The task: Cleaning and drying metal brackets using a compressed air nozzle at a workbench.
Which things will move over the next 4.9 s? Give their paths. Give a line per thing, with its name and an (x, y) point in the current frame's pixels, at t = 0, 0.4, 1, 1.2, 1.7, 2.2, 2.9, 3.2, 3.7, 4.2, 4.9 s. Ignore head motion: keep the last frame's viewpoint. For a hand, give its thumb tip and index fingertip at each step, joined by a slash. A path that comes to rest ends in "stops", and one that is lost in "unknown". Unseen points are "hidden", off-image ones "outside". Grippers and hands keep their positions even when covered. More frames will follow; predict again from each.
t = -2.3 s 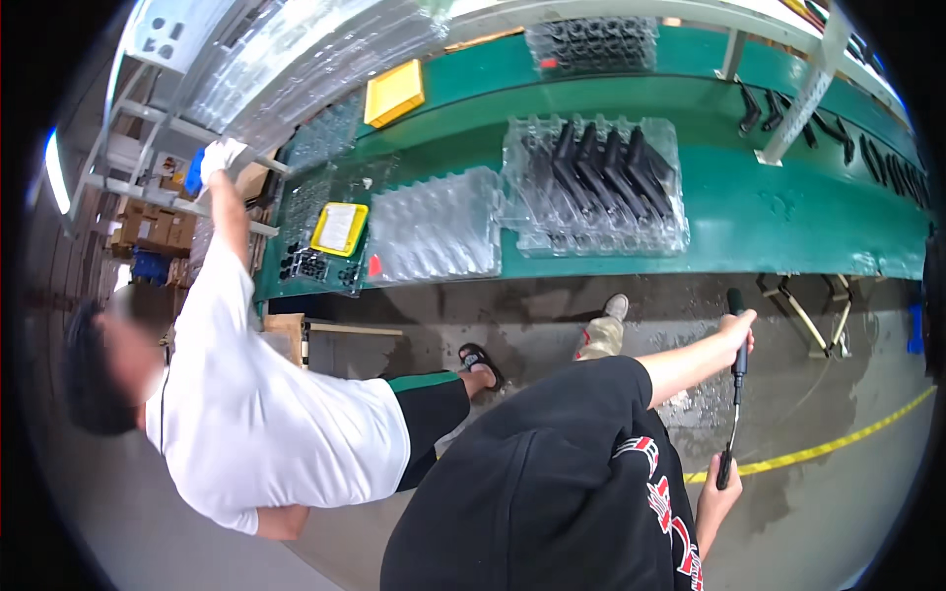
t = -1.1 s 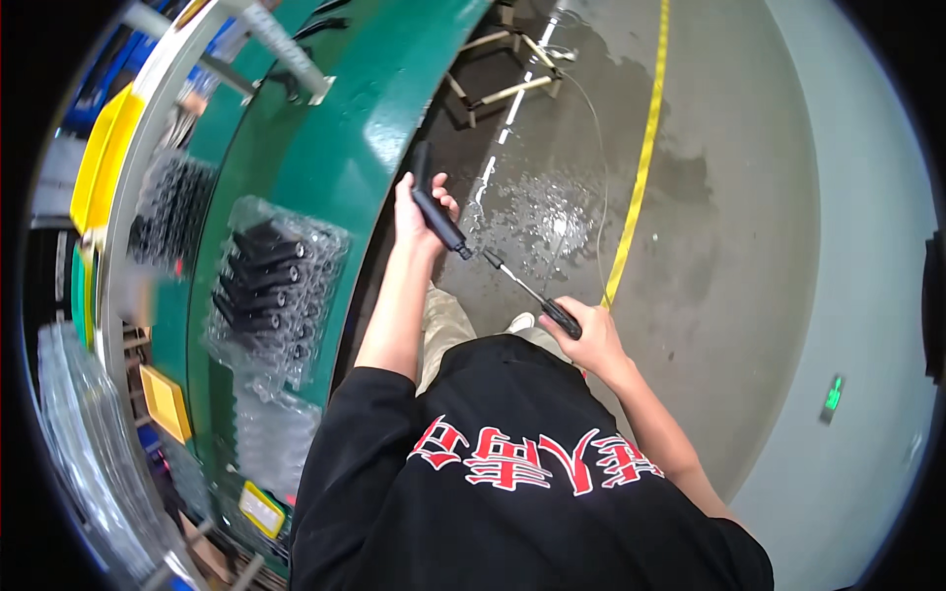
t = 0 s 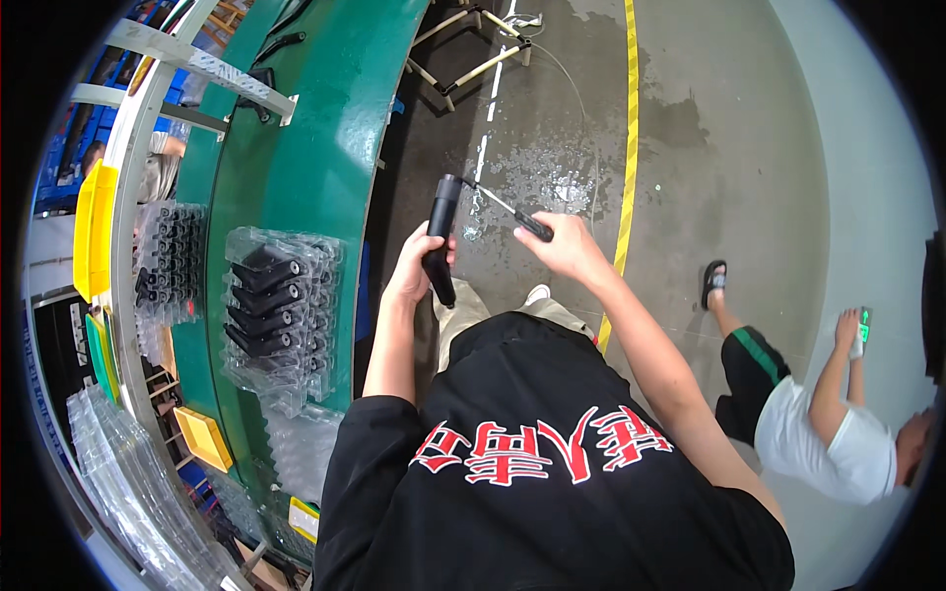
black air blow gun with metal nozzle: (523, 220) (534, 289) (572, 272) (578, 275) (575, 278) (584, 312) (594, 333) (596, 331) (595, 325) (583, 301) (622, 275)
black angled tubular bracket: (438, 244) (417, 219) (447, 212) (447, 210) (451, 221) (484, 218) (473, 212) (475, 212) (480, 213) (496, 225) (543, 226)
left hand: (435, 232)/(452, 224) (439, 229)/(431, 230) (462, 225)/(454, 216) (462, 222)/(458, 211) (466, 176)/(470, 189) (482, 162)/(504, 172) (476, 164)/(498, 170) (481, 160)/(505, 169) (492, 159)/(517, 171) (518, 172)/(543, 184) (563, 233)/(557, 226)
right hand: (529, 233)/(541, 238) (534, 303)/(542, 299) (569, 292)/(580, 288) (574, 294)/(586, 294) (567, 300)/(577, 296) (583, 336)/(590, 324) (592, 349)/(599, 335) (593, 345)/(599, 333) (594, 340)/(601, 332) (581, 317)/(589, 312) (614, 292)/(621, 296)

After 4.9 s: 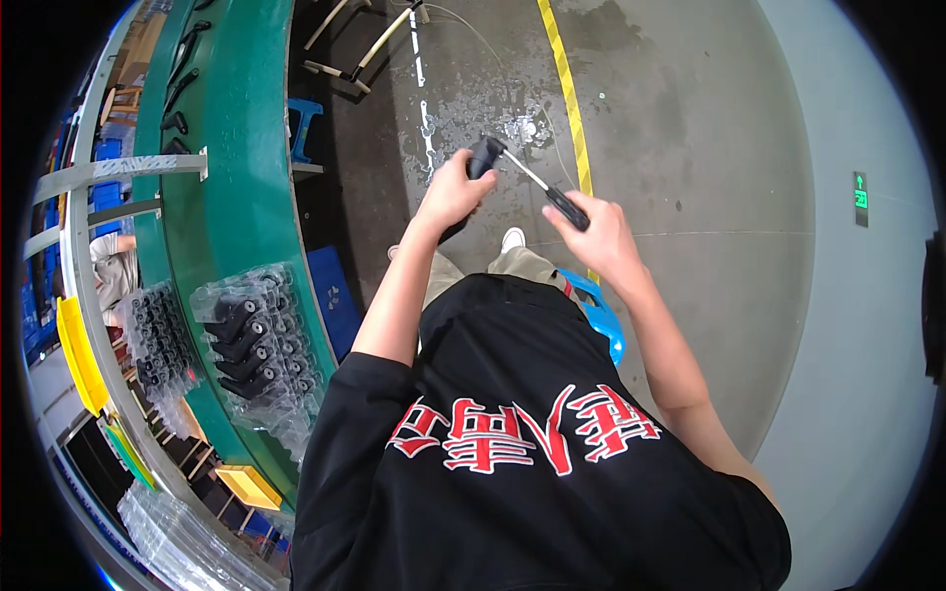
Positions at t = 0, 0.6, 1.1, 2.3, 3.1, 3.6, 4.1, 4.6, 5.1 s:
black air blow gun with metal nozzle: (559, 199) (540, 216) (488, 201) (357, 190) (367, 192) (396, 153) (486, 147) (466, 238) (473, 289)
black angled tubular bracket: (473, 174) (411, 185) (398, 204) (173, 256) stops
black angled tubular bracket: (244, 389) (244, 389) (244, 389) (244, 389) (264, 395) (250, 238) (354, 166) (312, 227) (327, 232)
left hand: (483, 176)/(478, 171) (433, 195)/(437, 170) (367, 152)/(378, 158) (182, 274)/(181, 272) (265, 378)/(268, 388) (274, 249)/(263, 217) (368, 171)/(348, 136) (298, 190)/(310, 191) (311, 199)/(320, 203)
right hand: (554, 222)/(566, 223) (542, 235)/(554, 237) (481, 228)/(475, 209) (354, 215)/(356, 203) (370, 213)/(368, 200) (386, 187)/(380, 174) (460, 189)/(448, 168) (460, 257)/(448, 231) (474, 306)/(469, 284)

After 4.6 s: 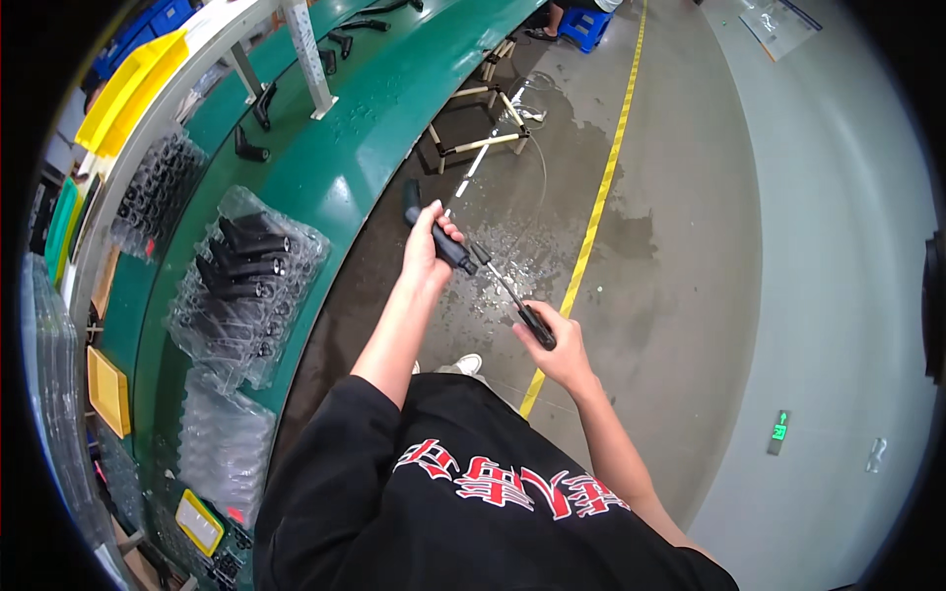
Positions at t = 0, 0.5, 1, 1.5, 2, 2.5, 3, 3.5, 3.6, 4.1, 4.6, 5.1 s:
black air blow gun with metal nozzle: (529, 318) (514, 353) (516, 351) (504, 358) (494, 359) (485, 350) (486, 336) (495, 305) (491, 320) (465, 376) (458, 370) (465, 379)
black angled tubular bracket: (436, 233) (429, 247) (439, 264) (439, 275) (433, 281) (433, 279) (434, 288) (435, 312) (418, 310) (401, 299) (405, 299) (412, 287)
left hand: (434, 202)/(438, 210) (428, 215)/(430, 223) (440, 242)/(443, 247) (429, 238)/(438, 249) (415, 247)/(436, 267) (425, 255)/(442, 277) (441, 295)/(441, 305) (439, 321)/(437, 327) (428, 300)/(429, 310) (399, 272)/(398, 278) (403, 265)/(409, 278) (411, 273)/(419, 290)
right hand: (517, 327)/(519, 306) (507, 366)/(513, 349) (510, 364)/(516, 349) (502, 372)/(506, 357) (492, 375)/(498, 364) (483, 365)/(489, 357) (485, 351)/(491, 347) (491, 322)/(499, 323) (487, 332)/(495, 330) (460, 388)/(465, 374) stops

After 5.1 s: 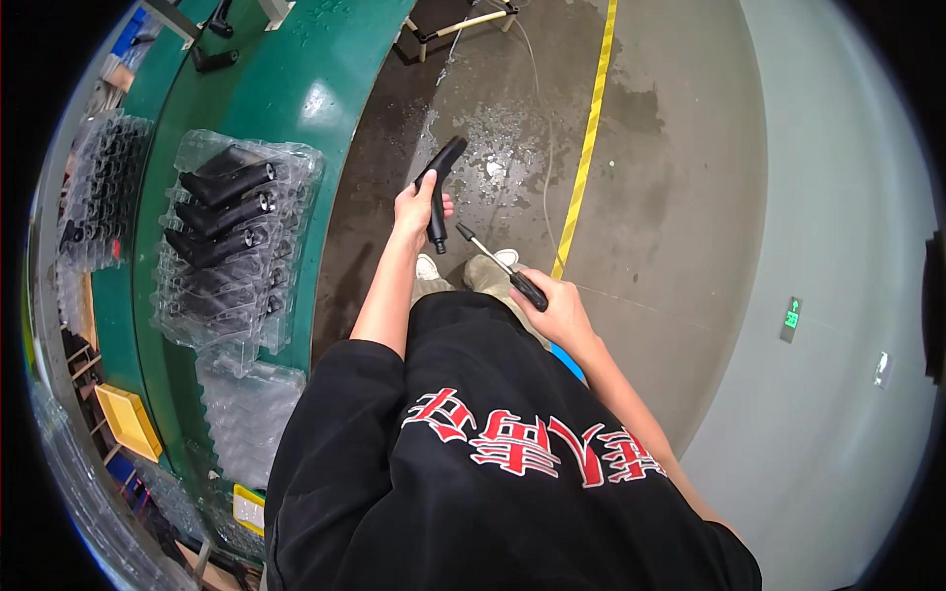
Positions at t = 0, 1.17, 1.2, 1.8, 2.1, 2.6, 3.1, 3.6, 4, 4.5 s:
black air blow gun with metal nozzle: (520, 282) (538, 199) (538, 201) (517, 286) (518, 279) (529, 236) (543, 247) (514, 296) stops
black angled tubular bracket: (433, 185) (457, 195) (459, 195) (462, 191) (459, 191) (468, 201) (447, 206) (423, 208) (421, 207) (410, 204)
left hand: (427, 169)/(438, 187) (438, 184)/(454, 203) (439, 184)/(455, 204) (444, 179)/(472, 195) (445, 182)/(473, 196) (454, 187)/(480, 205) (448, 189)/(457, 199) (419, 183)/(422, 188) (416, 180)/(420, 187) (385, 186)/(412, 187)
right hand: (519, 294)/(519, 280) (532, 218)/(538, 220) (535, 217)/(541, 220) (515, 300)/(519, 289) (519, 294)/(523, 286) (526, 252)/(534, 255) (536, 260)/(545, 258) (516, 312)/(520, 298) stops

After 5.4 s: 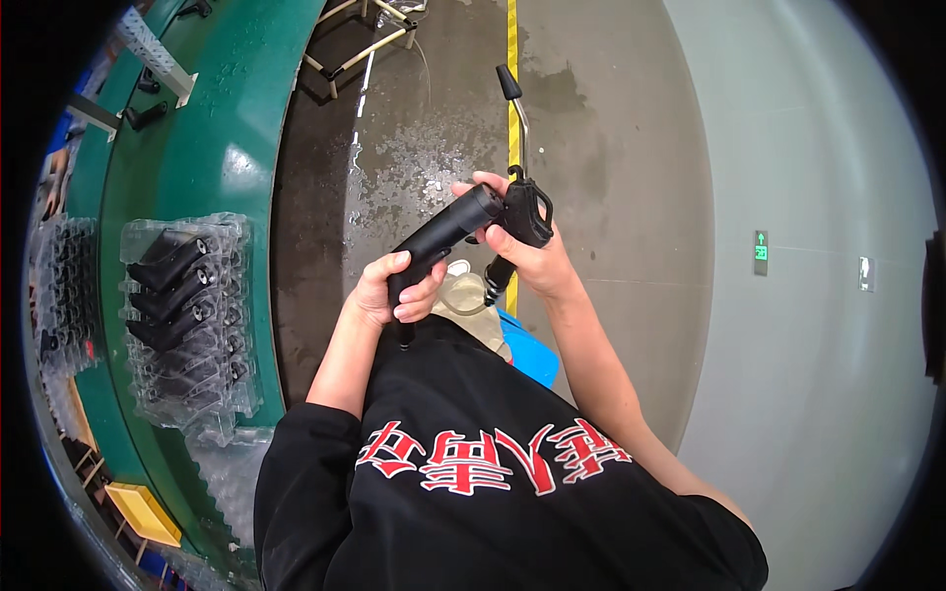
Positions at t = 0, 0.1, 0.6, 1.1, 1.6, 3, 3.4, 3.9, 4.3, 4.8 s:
black air blow gun with metal nozzle: (522, 204) (524, 204) (546, 176) (557, 163) (546, 161) (480, 295) (497, 248) (477, 316) stops
black angled tubular bracket: (421, 251) (424, 253) (439, 240) (455, 245) (461, 234) (406, 202) (409, 210) (367, 232) (360, 231) (352, 229)
left hand: (401, 255)/(437, 277) (407, 257)/(439, 279) (420, 244)/(455, 268) (459, 271)/(474, 278) (475, 265)/(470, 272) (404, 242)/(395, 227) (408, 248)/(402, 240) (359, 205)/(362, 212) unknown
right hand: (485, 235)/(478, 180) (482, 232)/(482, 178) (500, 193)/(493, 150) (518, 188)/(508, 153) (510, 176)/(497, 151) (476, 315)/(475, 271) (487, 270)/(490, 236) (476, 332)/(467, 294) (476, 331)/(464, 298) (472, 330)/(463, 301)

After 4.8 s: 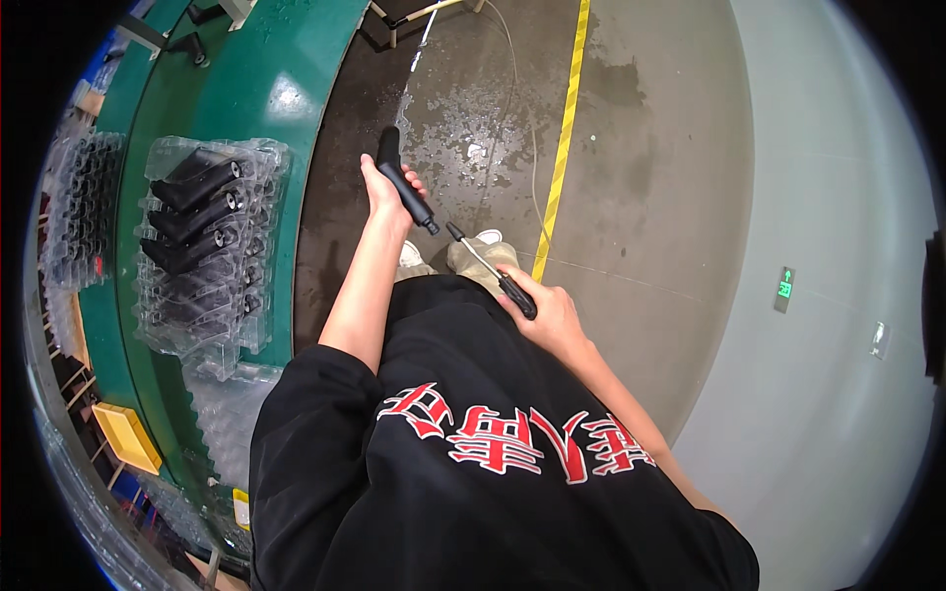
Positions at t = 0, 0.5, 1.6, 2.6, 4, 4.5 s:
black air blow gun with metal nozzle: (508, 287) (510, 272) (509, 253) (575, 143) (465, 58) (414, 53)
black angled tubular bracket: (398, 177) (420, 169) (414, 203) (468, 140) (185, 52) (185, 52)
left hand: (393, 159)/(399, 165) (442, 185)/(429, 178) (422, 213)/(420, 198) (481, 51)/(482, 68) (186, 92)/(178, 85) (195, 257)/(189, 281)
right hand: (505, 303)/(501, 271) (508, 289)/(507, 258) (508, 271)/(503, 249) (560, 166)/(547, 145) (448, 80)/(451, 77) (409, 75)/(408, 73)

